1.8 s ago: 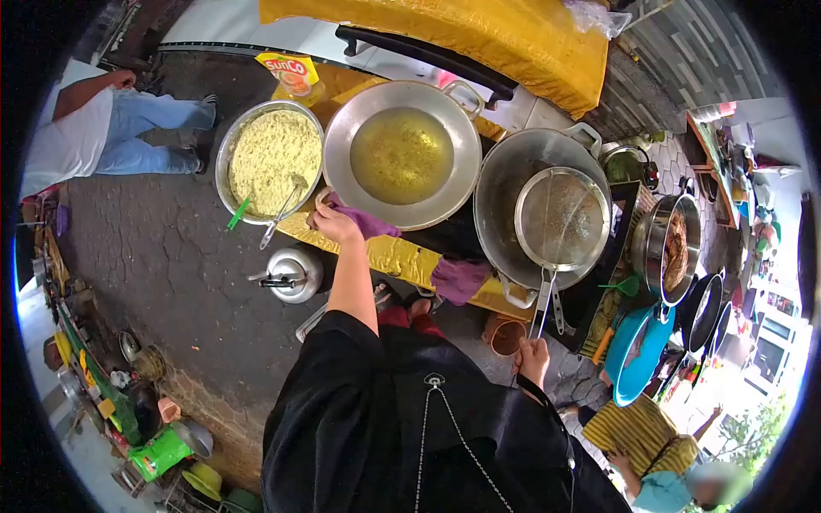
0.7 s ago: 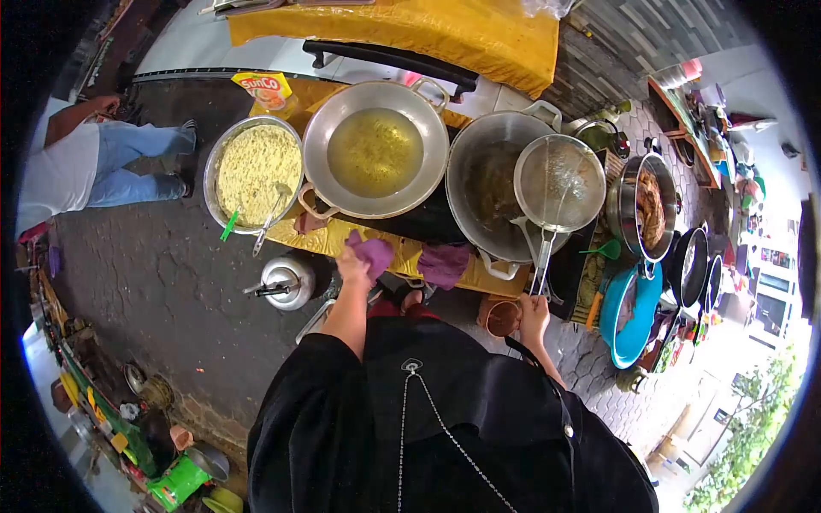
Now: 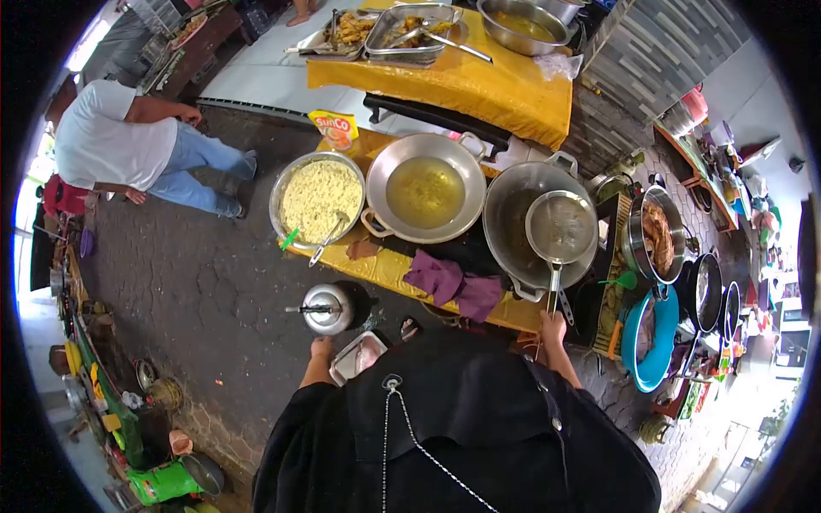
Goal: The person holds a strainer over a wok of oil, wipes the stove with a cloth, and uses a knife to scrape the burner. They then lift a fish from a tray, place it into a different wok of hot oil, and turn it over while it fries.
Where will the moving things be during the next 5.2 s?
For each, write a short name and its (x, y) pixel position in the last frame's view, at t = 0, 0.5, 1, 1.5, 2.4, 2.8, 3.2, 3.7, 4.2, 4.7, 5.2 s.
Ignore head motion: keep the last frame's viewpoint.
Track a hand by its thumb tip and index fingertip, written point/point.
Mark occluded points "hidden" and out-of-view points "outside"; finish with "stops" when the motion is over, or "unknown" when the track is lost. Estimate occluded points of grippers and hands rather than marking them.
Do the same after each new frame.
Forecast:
metal mesh strainer with long handle: (561, 227) (517, 191) (463, 170) (434, 198) (442, 177) (462, 159) (428, 189) (413, 198) (416, 192) (423, 185) (460, 163)
left hand: (328, 335)/(330, 336) (324, 392)/(323, 392) (336, 380)/(337, 379) (350, 401)/(350, 402) (344, 393)/(344, 390) (344, 397)/(345, 397) (347, 405)/(347, 405) (342, 394)/(343, 393) (351, 396)/(349, 395) (342, 385)/(346, 384) (341, 388)/(343, 390)
right hand: (544, 311)/(547, 319) (519, 284)/(523, 290) (517, 233)/(524, 231) (496, 250)/(504, 251) (491, 246)/(498, 249) (508, 219)/(512, 219) (477, 243)/(483, 243) (466, 254)/(471, 258) (470, 253)/(477, 257) (479, 246)/(484, 249) (508, 222)/(510, 221)

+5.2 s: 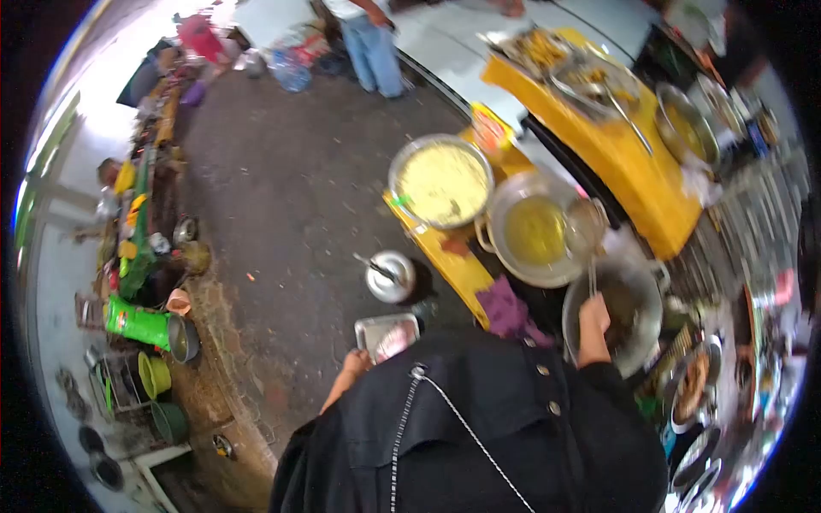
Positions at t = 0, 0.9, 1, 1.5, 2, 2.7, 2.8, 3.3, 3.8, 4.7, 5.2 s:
metal mesh strainer with long handle: (585, 228) (529, 230) (531, 230) (541, 228) (577, 218) (582, 235) (574, 236) (532, 239) (537, 229) (583, 218) (577, 228)
left hand: (369, 352)/(369, 355) (359, 359)/(359, 358) (360, 359)/(360, 359) (362, 349)/(361, 349) (357, 349)/(358, 350) (355, 346)/(355, 346) (358, 349)/(359, 347) (364, 346)/(365, 347) (368, 339)/(369, 340) (367, 336)/(367, 337) (360, 345)/(361, 348)
right hand: (594, 301)/(596, 300) (535, 301)/(537, 307) (537, 303)/(539, 309) (544, 307)/(544, 314) (561, 309)/(562, 316) (600, 312)/(603, 309) (596, 308)/(601, 306) (545, 312)/(546, 315) (548, 307)/(550, 313) (580, 300)/(582, 305) (586, 297)/(589, 299)

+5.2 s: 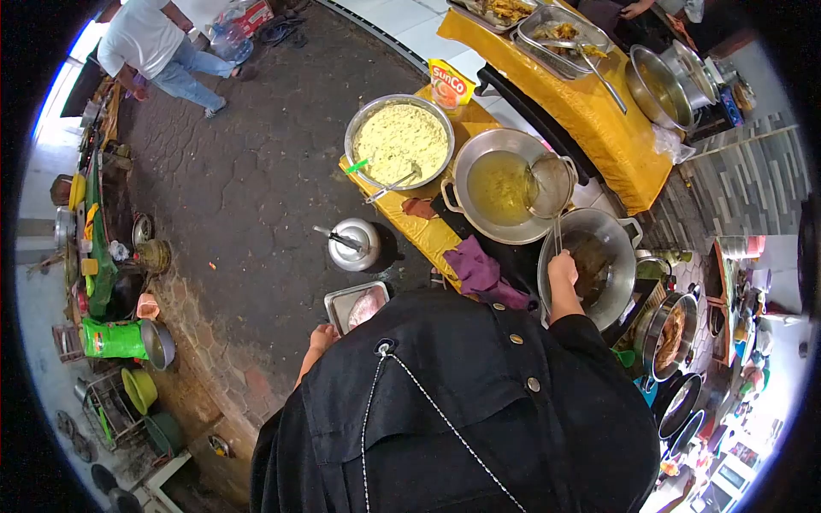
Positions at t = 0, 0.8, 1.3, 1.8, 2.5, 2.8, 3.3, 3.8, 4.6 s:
metal mesh strainer with long handle: (549, 186) (499, 176) (520, 169) (531, 185) (561, 188) (542, 196) (499, 197) (509, 195) (552, 191)
right hand: (562, 257)/(564, 258) (515, 250)/(515, 255) (530, 257)/(531, 263) (540, 263)/(542, 268) (573, 263)/(578, 262) (565, 264)/(569, 263) (514, 270)/(518, 279) (525, 273)/(528, 280) (552, 272)/(555, 276)

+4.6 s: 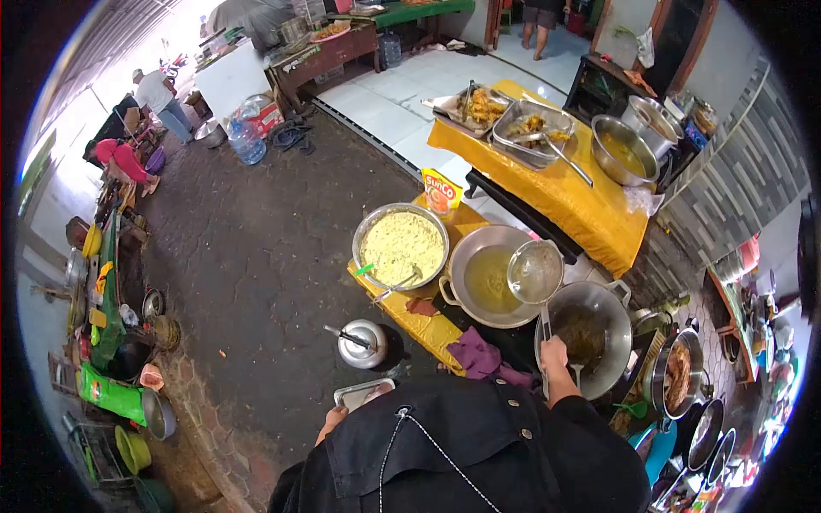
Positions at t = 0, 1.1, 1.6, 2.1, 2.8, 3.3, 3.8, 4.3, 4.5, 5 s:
metal mesh strainer with long handle: (535, 272) (491, 273) (513, 268) (554, 237) (548, 238) (526, 263) (514, 285) (539, 227) (514, 285) (535, 224)
left hand: (347, 408)/(346, 409) (337, 417)/(336, 419) (347, 409)/(346, 410) (353, 399)/(351, 398) (365, 383)/(362, 383) (379, 368)/(375, 368) (373, 370)/(371, 370) (370, 372)/(368, 374) (370, 372)/(368, 374) (360, 386)/(358, 386)
right hand: (545, 343)/(548, 346) (507, 338)/(509, 343) (525, 347)/(526, 354) (544, 342)/(547, 347) (535, 351)/(539, 357) (519, 358)/(523, 364) (505, 360)/(508, 365) (528, 341)/(532, 347) (510, 360)/(513, 367) (528, 338)/(531, 345)

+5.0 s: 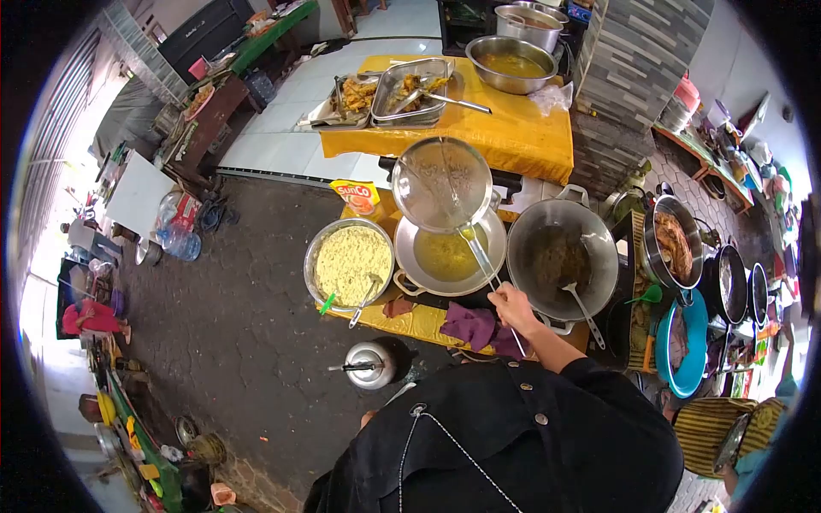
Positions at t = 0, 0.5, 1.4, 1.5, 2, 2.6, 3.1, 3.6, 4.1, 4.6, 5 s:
metal mesh strainer with long handle: (441, 185) (438, 200) (447, 216) (453, 248) (447, 175) (436, 176) (459, 227) (443, 239) (446, 233) (470, 225) (471, 233)
left hand: (380, 409)/(380, 409) (381, 403)/(380, 405) (379, 407)/(375, 401) (379, 395)/(378, 395) (379, 398)/(380, 399) (377, 403)/(377, 404) (378, 400)/(379, 399) (392, 438)/(394, 438) (436, 349)/(437, 352) (475, 315)/(466, 317) (479, 320)/(472, 323)
right hand: (493, 297)/(501, 301) (494, 302)/(506, 308) (488, 311)/(495, 317) (491, 320)/(499, 324) (490, 292)/(495, 298) (488, 293)/(496, 298) (493, 312)/(499, 321) (480, 320)/(487, 327) (491, 315)/(497, 321) (507, 314)/(512, 319) (505, 321)/(510, 325)

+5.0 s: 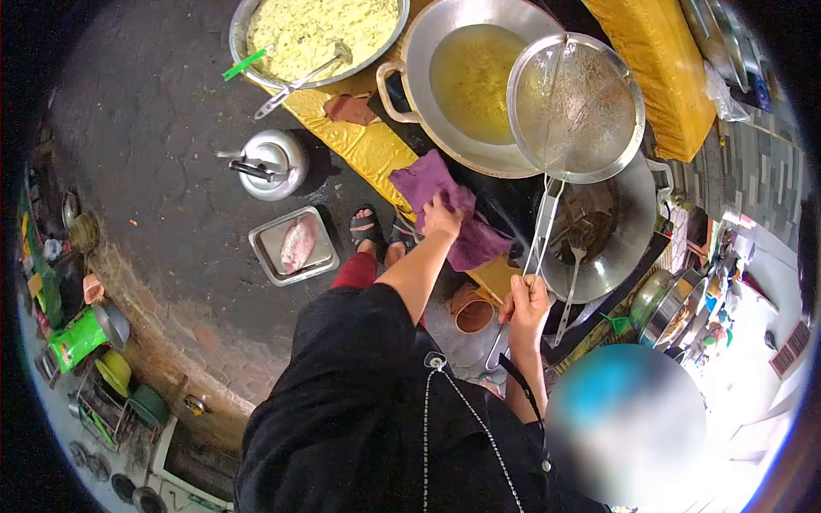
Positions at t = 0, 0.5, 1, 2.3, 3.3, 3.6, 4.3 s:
metal mesh strainer with long handle: (576, 109) (584, 115) (570, 111) (647, 92) (679, 77) (699, 95) (740, 223)
purple cloth: (431, 190) (455, 258) (480, 244) (500, 364) (496, 320) (508, 347) (507, 388)
left hand: (458, 206)/(444, 200) (444, 270)/(430, 258) (499, 251)/(490, 230) (553, 348)/(533, 327) (535, 308)/(527, 280) (541, 323)/(526, 300) (537, 342)/(536, 315)
right hand: (520, 278)/(520, 288) (525, 276)/(524, 285) (520, 278)/(520, 287) (534, 220)/(526, 221) (543, 291)/(519, 268) (548, 339)/(536, 313) (499, 429)/(519, 414)

